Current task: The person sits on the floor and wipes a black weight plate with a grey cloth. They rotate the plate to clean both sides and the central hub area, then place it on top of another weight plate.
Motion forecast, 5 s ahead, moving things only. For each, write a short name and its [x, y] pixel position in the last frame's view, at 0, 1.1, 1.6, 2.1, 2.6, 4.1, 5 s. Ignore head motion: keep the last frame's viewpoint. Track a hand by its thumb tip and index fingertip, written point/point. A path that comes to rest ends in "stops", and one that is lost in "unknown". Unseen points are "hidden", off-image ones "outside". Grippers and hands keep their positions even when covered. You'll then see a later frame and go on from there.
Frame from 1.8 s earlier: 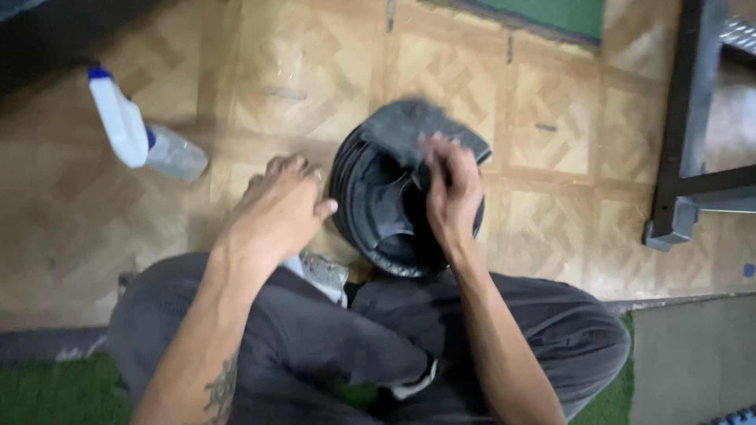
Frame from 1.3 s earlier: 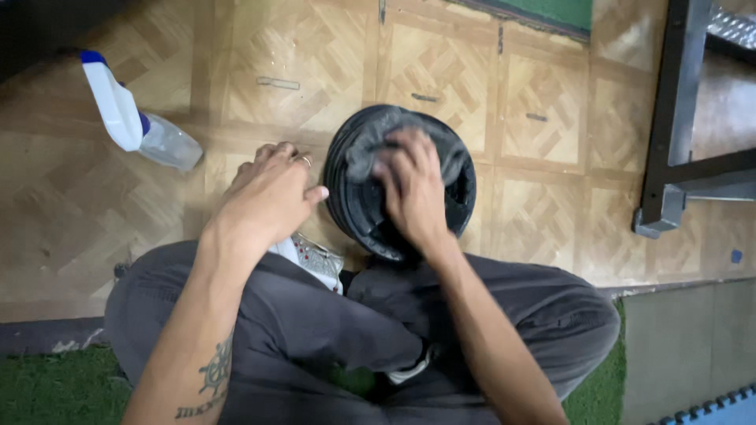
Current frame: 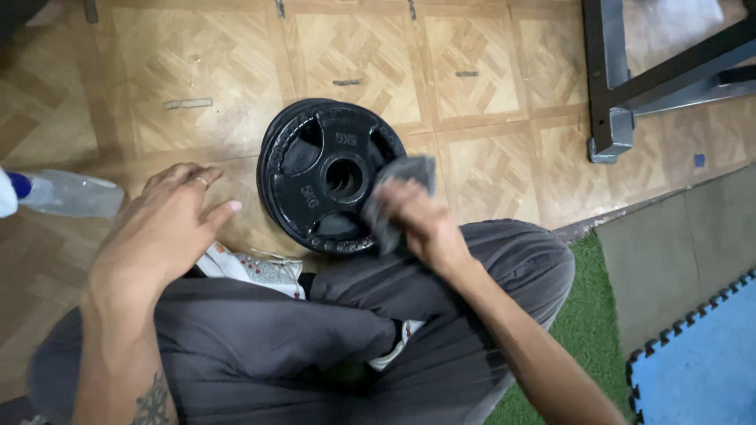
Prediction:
black 5 kg weight plate: [340, 177] [338, 182] [365, 168] [357, 164] [348, 171] [361, 163] [359, 172]
grey cloth: [399, 198] [411, 186] [443, 142] [480, 145] [467, 119] [400, 135] [414, 121]
left hand: [234, 209]/[217, 178] [291, 158]/[270, 149] [309, 212]/[278, 193] [313, 190]/[303, 187] [313, 187]/[297, 194] [375, 214]/[372, 184] [349, 230]/[332, 177]
right hand: [411, 216]/[381, 207] [387, 174]/[401, 164] [417, 165]/[442, 124] [405, 208]/[402, 110] [397, 172]/[377, 142] [433, 116]/[401, 116] [440, 109]/[419, 105]

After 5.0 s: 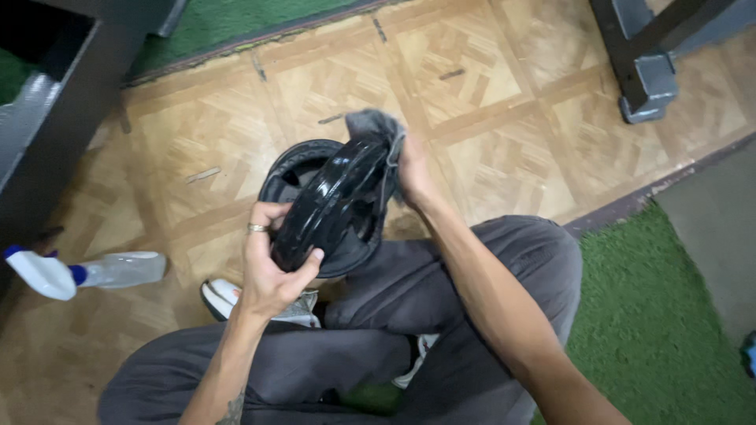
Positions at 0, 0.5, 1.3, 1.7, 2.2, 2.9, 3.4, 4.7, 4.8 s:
black 5 kg weight plate: [333, 202] [335, 215] [327, 219] [316, 219] [325, 217] [315, 237] [314, 236] [363, 220] [359, 220]
grey cloth: [380, 142] [351, 191] [377, 145] [296, 239] [370, 168] [365, 195] [328, 229] [354, 234] [358, 224]
left hand: [320, 259]/[296, 215] [336, 269]/[323, 220] [322, 277]/[303, 218] [305, 277]/[297, 252] [331, 284]/[304, 207] [278, 278]/[300, 195] [285, 244]/[314, 190] [347, 213]/[337, 168] [341, 217]/[333, 175]
right hand: [399, 125]/[385, 126] [368, 186]/[367, 198] [403, 129]/[394, 144] [312, 245]/[295, 217] [387, 131]/[360, 137] [387, 204]/[394, 184] [336, 259]/[315, 229] [356, 267]/[364, 238] [363, 237]/[383, 211]

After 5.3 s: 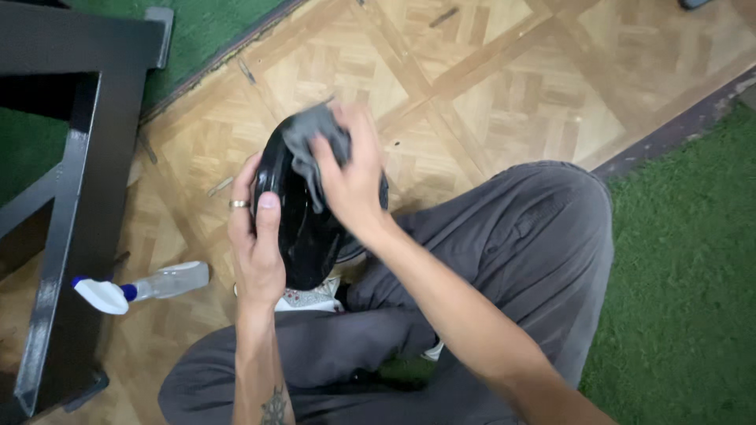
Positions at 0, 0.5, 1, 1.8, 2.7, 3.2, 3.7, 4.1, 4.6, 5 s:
black 5 kg weight plate: [302, 203] [291, 197] [293, 191] [304, 193] [288, 195] [266, 201] [256, 200] [245, 209] [253, 206] [261, 204]
grey cloth: [314, 144] [314, 218] [308, 198] [338, 215] [330, 267] [291, 145] [239, 253] [323, 230] [306, 221] [326, 177]
left hand: [268, 194]/[260, 157] [246, 189]/[243, 158] [242, 174]/[241, 149] [283, 182]/[278, 142] [242, 181]/[240, 148] [181, 206]/[208, 190] [188, 204]/[203, 179] [178, 213]/[198, 186] [185, 211]/[200, 186] [210, 213]/[201, 188]
right hand: [319, 142]/[332, 126] [330, 218]/[329, 218] [320, 215]/[321, 197] [342, 210]/[354, 230] [339, 308]/[341, 292] [306, 162]/[296, 132] [240, 302]/[249, 257] [338, 236]/[335, 232] [314, 221]/[305, 216] [324, 175]/[336, 148]

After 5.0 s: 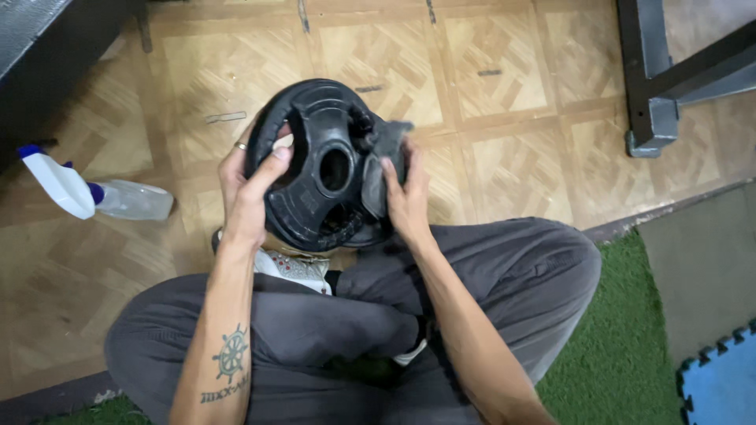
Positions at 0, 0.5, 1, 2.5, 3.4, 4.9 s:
black 5 kg weight plate: [321, 165] [347, 180] [366, 192] [424, 160] [394, 165] [378, 170]
grey cloth: [383, 165] [397, 140] [350, 159] [439, 133] [410, 173] [424, 132]
left hand: [289, 153]/[277, 121] [343, 199]/[327, 128] [334, 213]/[345, 173] [434, 200]/[422, 174] [393, 221]/[385, 181] [360, 221]/[352, 191]
right hand: [386, 164]/[401, 143] [422, 124]/[408, 115] [313, 200]/[306, 178] [472, 113]/[435, 116] [432, 171]/[416, 166] [451, 107]/[430, 92]

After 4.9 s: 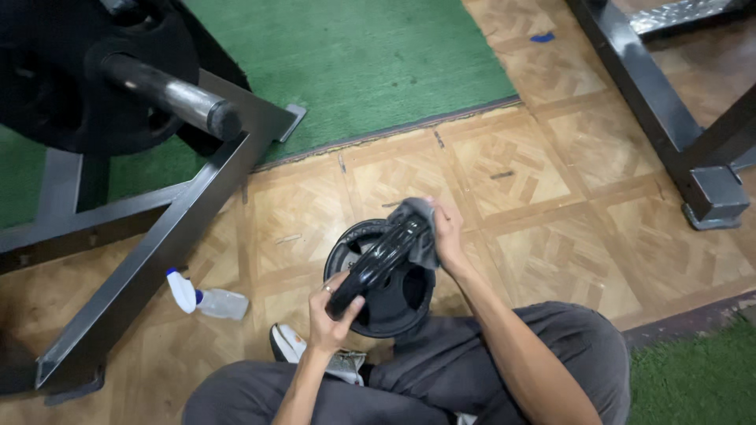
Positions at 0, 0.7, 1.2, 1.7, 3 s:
black 5 kg weight plate: [378, 262] [381, 263] [377, 262] [367, 272] [396, 260]
grey cloth: [418, 229] [387, 238] [419, 236] [368, 237] [428, 217]
left hand: [361, 303]/[357, 281] [372, 273]/[363, 272] [366, 310]/[345, 271] [379, 304]/[360, 277] [387, 305]/[369, 322]
right hand: [434, 207]/[419, 200] [367, 268]/[365, 258] [433, 210]/[416, 210] [348, 280]/[346, 272] [437, 189]/[412, 214]

